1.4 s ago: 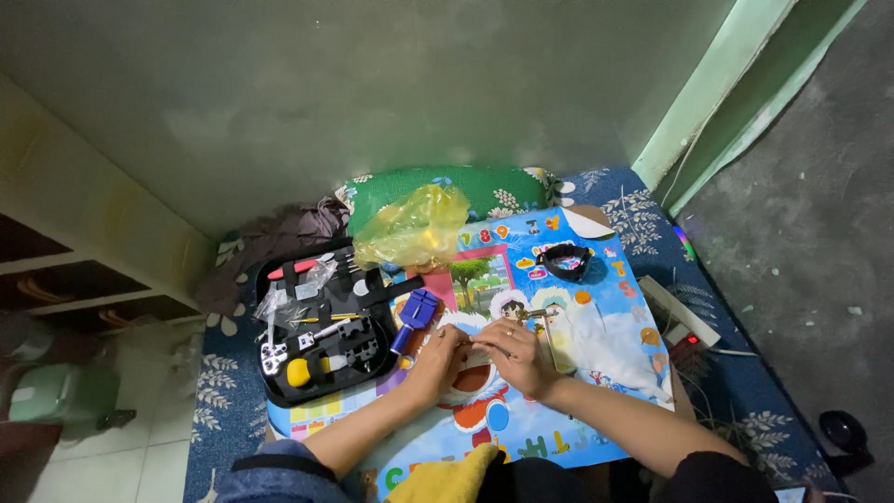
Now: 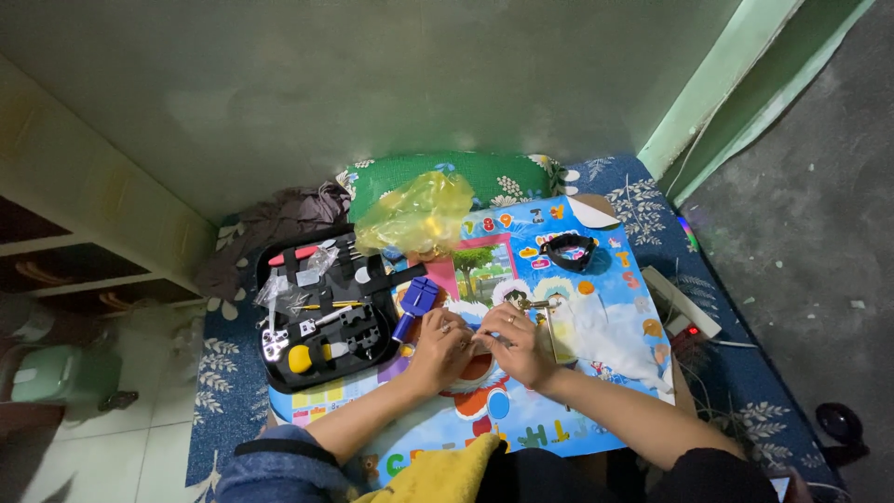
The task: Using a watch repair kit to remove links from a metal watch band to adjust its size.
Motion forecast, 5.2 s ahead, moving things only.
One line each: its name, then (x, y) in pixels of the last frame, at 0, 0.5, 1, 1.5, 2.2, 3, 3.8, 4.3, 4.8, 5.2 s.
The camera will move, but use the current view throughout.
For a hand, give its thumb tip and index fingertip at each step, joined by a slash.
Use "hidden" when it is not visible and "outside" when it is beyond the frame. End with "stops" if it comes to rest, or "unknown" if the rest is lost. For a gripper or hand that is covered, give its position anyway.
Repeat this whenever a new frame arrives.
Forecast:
right hand: (474, 329)/(479, 337) (481, 325)/(479, 329) (480, 335)/(468, 327) (479, 338)/(471, 338) (521, 292)/(519, 294) (479, 324)/(475, 317) (472, 327)/(470, 325) (471, 328)/(469, 327) (469, 336)/(470, 336) (469, 334)/(466, 336)

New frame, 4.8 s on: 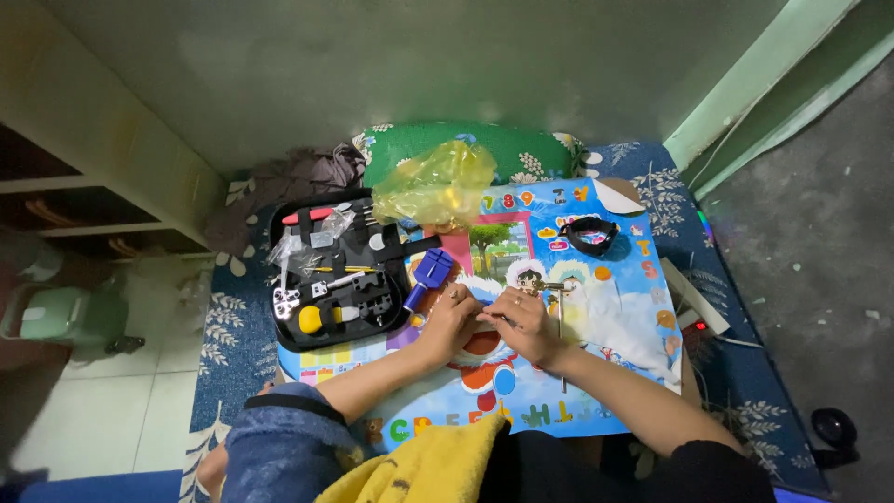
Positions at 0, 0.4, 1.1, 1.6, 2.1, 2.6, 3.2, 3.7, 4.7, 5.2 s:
short piece of metal watch band links: (479, 313) (479, 313) (480, 294) (479, 298) (488, 305) (492, 312) (484, 292) (482, 297) (483, 302) (478, 306)
left hand: (483, 315)/(477, 315) (483, 315)/(478, 314) (476, 294)/(469, 293) (478, 298)/(471, 297) (485, 305)/(477, 304) (490, 312)/(484, 307) (482, 304)/(485, 289) (479, 307)/(482, 291) stops
right hand: (482, 313)/(483, 313) (483, 311)/(480, 313) (505, 298)/(491, 298) (491, 319)/(488, 317) (523, 270)/(531, 272) (538, 257)/(527, 258) (501, 284)/(497, 280) (490, 295)/(487, 294) (487, 298)/(486, 299) (475, 307)/(484, 313)

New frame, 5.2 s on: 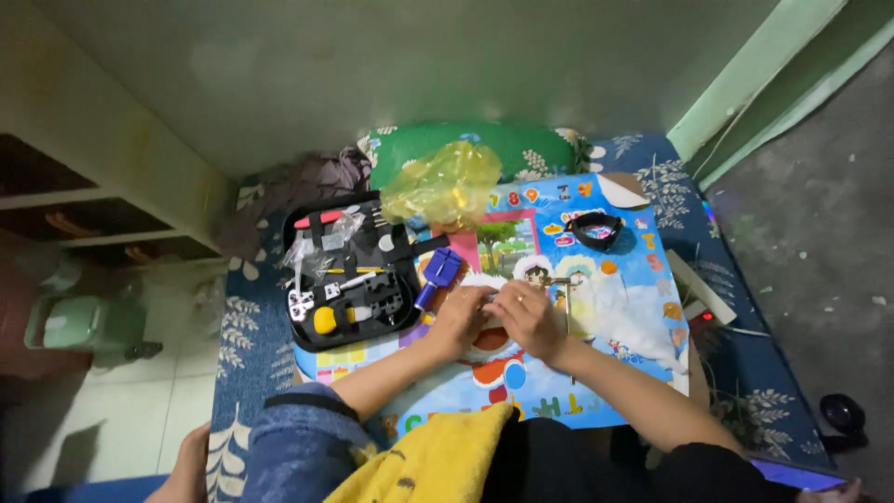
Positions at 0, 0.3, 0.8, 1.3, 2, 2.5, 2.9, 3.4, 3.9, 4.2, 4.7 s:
left hand: (490, 309)/(493, 290) (484, 311)/(484, 289) (482, 311)/(479, 293) (489, 306)/(487, 295) (481, 291)/(466, 282) (488, 296)/(475, 290) (482, 291)/(481, 285) (490, 297)/(491, 297) (500, 319)/(504, 309) outside (278, 464)/(228, 430)
right hand: (486, 305)/(495, 310) (487, 306)/(493, 311) (487, 303)/(485, 305) (499, 301)/(492, 304) (514, 292)/(500, 295) (494, 304)/(496, 299) (495, 317)/(498, 317) (522, 275)/(525, 280) (571, 268)/(574, 267) (564, 262)/(575, 270) (559, 256)/(566, 259)

